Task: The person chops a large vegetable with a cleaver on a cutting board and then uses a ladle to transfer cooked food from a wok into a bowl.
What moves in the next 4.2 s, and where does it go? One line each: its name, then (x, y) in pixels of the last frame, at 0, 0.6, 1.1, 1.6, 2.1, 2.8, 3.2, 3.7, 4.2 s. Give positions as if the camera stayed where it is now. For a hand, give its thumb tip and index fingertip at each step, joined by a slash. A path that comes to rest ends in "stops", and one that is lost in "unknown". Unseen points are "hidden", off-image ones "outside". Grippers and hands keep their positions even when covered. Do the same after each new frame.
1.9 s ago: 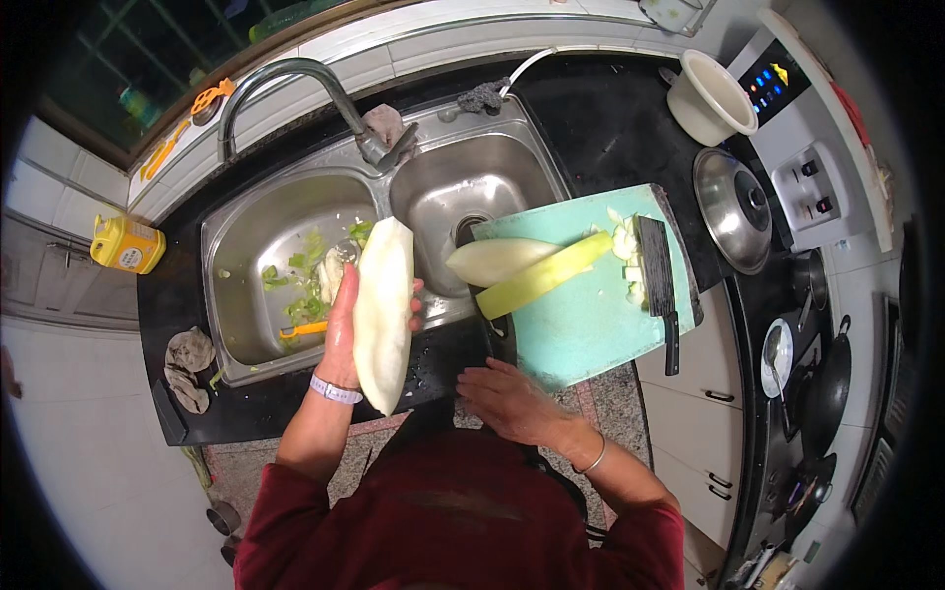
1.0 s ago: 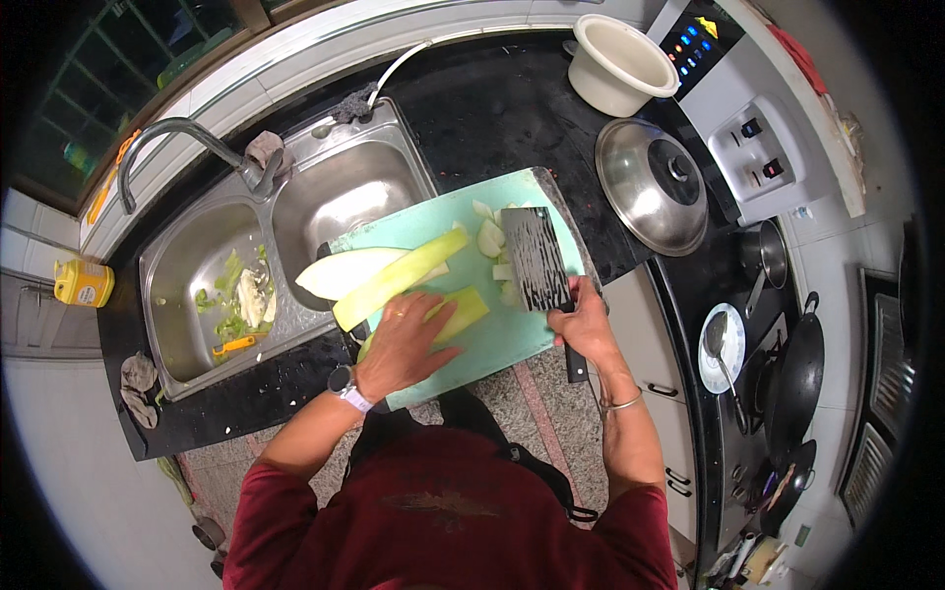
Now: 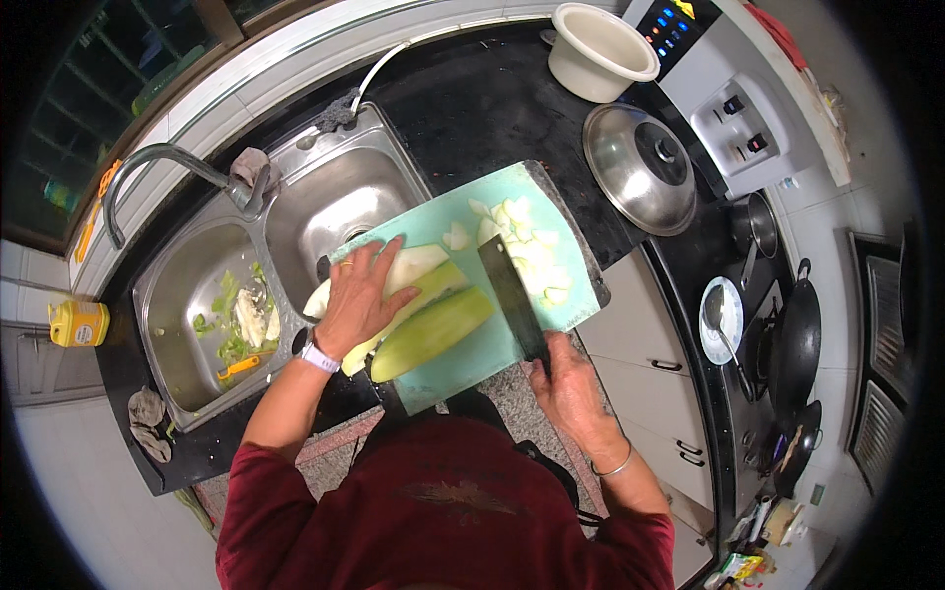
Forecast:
cleaver with black handle: (515, 302) (490, 308) (478, 304) (476, 291) (466, 301) (464, 287) (463, 288) (465, 303) (464, 298)
peeled green gourd piece: (431, 333) (456, 337) (451, 347) (454, 351) (447, 354) stops
pale peeled gourd piece: (381, 276) (381, 305) stops
left hand: (407, 291)/(398, 239) (471, 344)/(471, 298) (470, 340)/(471, 297) (473, 341)/(473, 303) (469, 341)/(470, 302) (469, 341)/(467, 300) stops
right hand: (540, 366)/(547, 336) (531, 366)/(533, 351) (529, 368)/(528, 353) (522, 349)/(522, 351) (520, 361)/(518, 363) (511, 351)/(510, 350) (509, 350)/(508, 346) (514, 371)/(512, 369) (507, 365)/(506, 363)

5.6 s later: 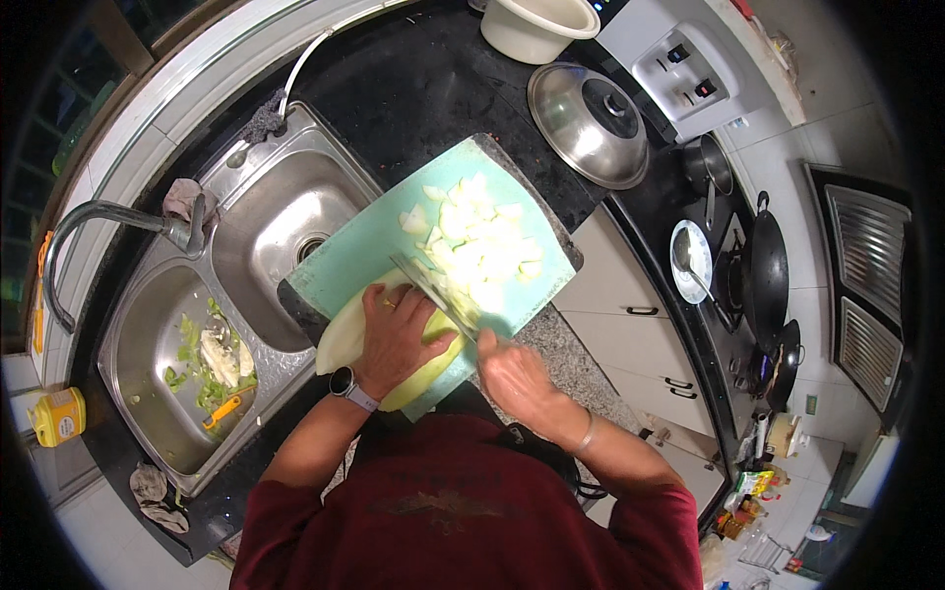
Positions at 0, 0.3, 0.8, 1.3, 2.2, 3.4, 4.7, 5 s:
cleaver with black handle: (439, 298) (441, 291) (433, 277) (426, 278) (434, 300) (411, 279) (436, 321) (434, 305)
left hand: (450, 335)/(438, 300) (446, 334)/(437, 302) (441, 350)/(436, 303) (442, 348)/(434, 301) (441, 346)/(431, 301) (437, 354)/(427, 305) (434, 355)/(421, 308) (433, 354)/(420, 308)
right hand: (493, 353)/(493, 353) (500, 349)/(497, 347) (484, 330)/(483, 329) (480, 337)/(479, 335) (494, 357)/(493, 355) (460, 329)/(462, 326) (492, 369)/(488, 367) (492, 362)/(489, 360)

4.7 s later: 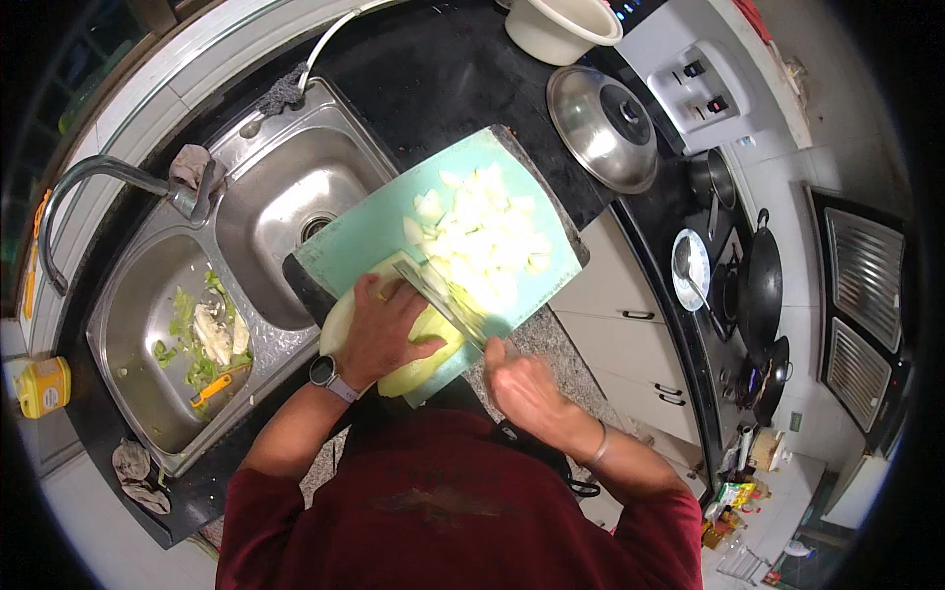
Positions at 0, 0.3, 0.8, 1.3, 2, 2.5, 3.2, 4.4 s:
cleaver with black handle: (444, 307) (445, 291) (439, 303) (425, 279) (425, 279) (415, 277) (440, 307) (461, 285)
pale peeled gourd piece: (345, 311) (346, 310) (345, 312) (347, 310) (345, 309) (343, 312) (343, 315) (402, 316)
left hand: (440, 341)/(432, 292) (439, 341)/(431, 293) (439, 339)/(430, 292) (440, 343)/(429, 295) (436, 350)/(428, 307) (436, 350)/(429, 307) (436, 348)/(428, 307) (401, 363)/(405, 344)
right hand: (497, 359)/(494, 357) (498, 352)/(496, 350) (495, 359)/(494, 357) (474, 333)/(474, 332) (474, 334)/(476, 333) (474, 337)/(473, 336) (488, 358)/(488, 357) (500, 345)/(510, 340)

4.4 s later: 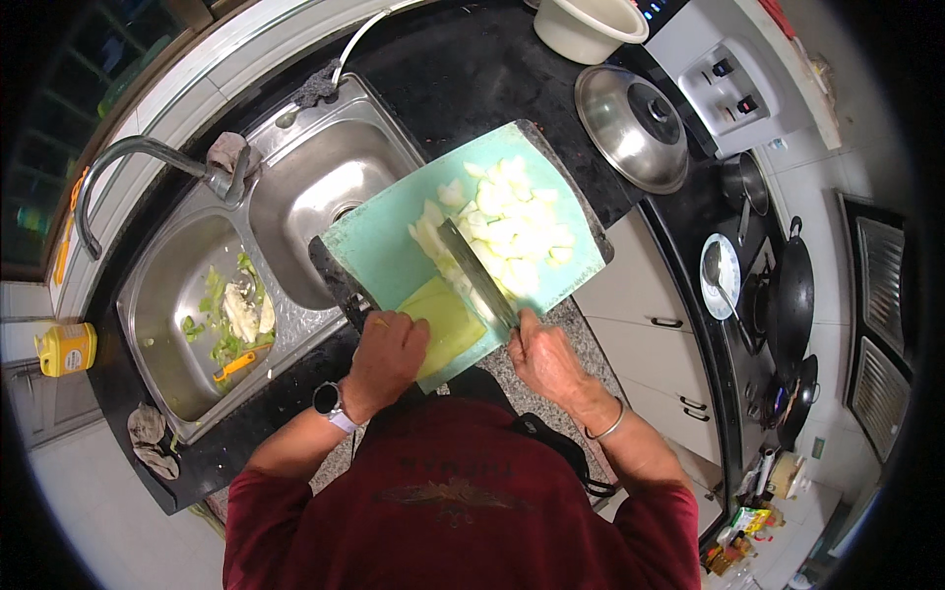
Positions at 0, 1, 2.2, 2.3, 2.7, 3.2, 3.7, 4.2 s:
cleaver with black handle: (480, 276) (464, 286) (449, 305) (457, 322) (454, 321) (453, 315) (442, 298) (441, 300)
pale peeled gourd piece: (419, 302) (393, 319) (372, 344) stops
left hand: (415, 348)/(420, 329) (455, 358)/(446, 323) (456, 343)/(452, 317) (455, 344)/(450, 318) stops
right hand: (516, 337)/(525, 333) (514, 342)/(518, 334) (507, 357)/(508, 357) (510, 368)/(512, 368) (510, 369)/(509, 368) (504, 363)/(505, 361) (495, 352)/(496, 352) (497, 353)/(497, 340)

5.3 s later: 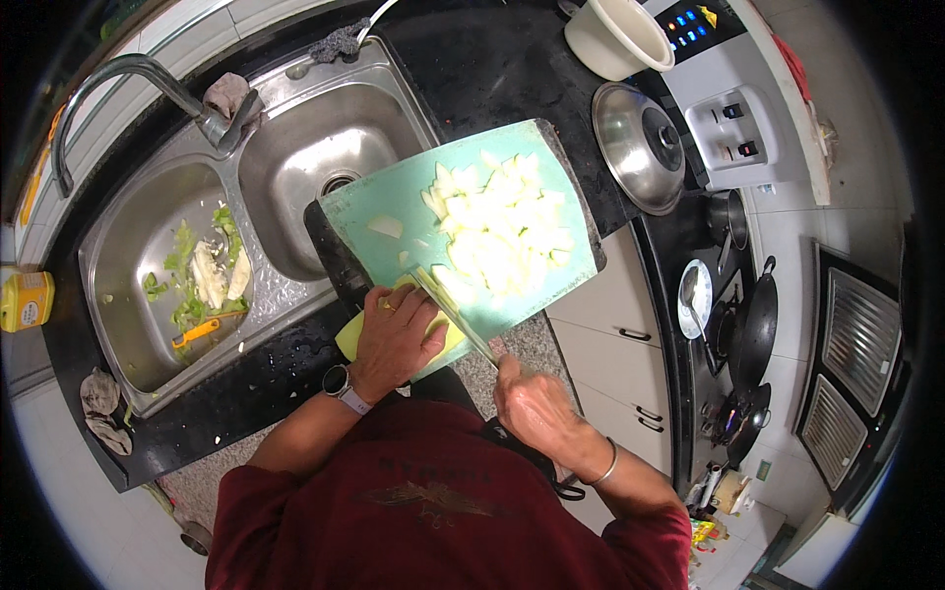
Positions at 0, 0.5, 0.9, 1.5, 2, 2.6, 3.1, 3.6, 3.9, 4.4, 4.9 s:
cleaver with black handle: (458, 317) (449, 309) (450, 311) (430, 281) (433, 287) (454, 320) (430, 285) (445, 324) (428, 299) stops
pale peeled gourd piece: (356, 329) (355, 329) (355, 330) (356, 326) (355, 329) (354, 330) (370, 309) (349, 331) stops
left hand: (440, 328)/(439, 303) (441, 327)/(437, 302) (440, 326)/(435, 301) (441, 326)/(435, 300) (436, 327)/(433, 303) (431, 321)/(430, 305) (430, 352)/(426, 318) (429, 348)/(427, 321) (431, 348)/(427, 320) stops
right hand: (504, 379)/(509, 377) (495, 366)/(499, 362) (492, 367)/(498, 353) (472, 341)/(476, 335) (476, 350)/(483, 347) (488, 378)/(496, 371) (474, 343)/(476, 336) (495, 380)/(498, 374) (477, 357)/(478, 354) (468, 354)/(471, 347) (472, 359)/(476, 343)

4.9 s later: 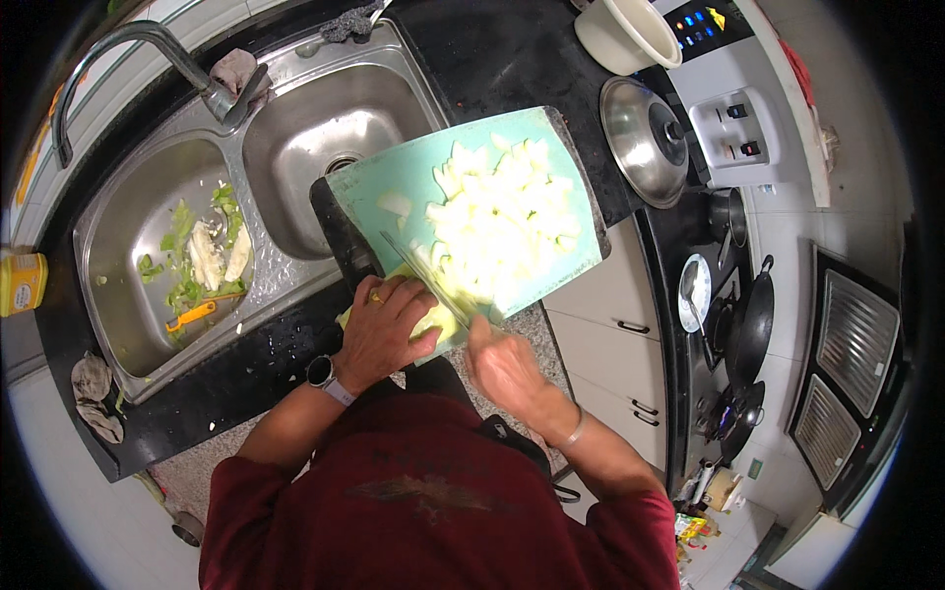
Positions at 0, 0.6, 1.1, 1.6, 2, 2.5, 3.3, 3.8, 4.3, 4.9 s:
cleaver with black handle: (430, 282) (438, 277) (471, 243) (481, 234) (474, 282) (455, 265) (445, 248) (449, 255) (449, 253) (472, 280)
peeled green gourd piece: (436, 323) (433, 325) (440, 310) (464, 286) (451, 296) (456, 295) stops
pale peeled gourd piece: (349, 313) (380, 290) (388, 276) (412, 253) hidden hidden hidden hidden hidden hidden
pile of gourd slices: (499, 215) (499, 215) (509, 200) (511, 197) (503, 209) stops
left hand: (435, 330)/(433, 296) (425, 352)/(432, 302) (418, 341)/(440, 286) (463, 312)/(463, 264) (460, 303)/(455, 270) (455, 298)/(455, 269) stops
right hand: (477, 345)/(481, 328) (485, 325)/(488, 316) (517, 298)/(519, 286) (526, 294)/(529, 291) (533, 339)/(541, 341) (511, 318)/(516, 323) (496, 302)/(496, 301) (501, 312)/(501, 316) (498, 311)/(501, 311) (513, 333)/(514, 328)

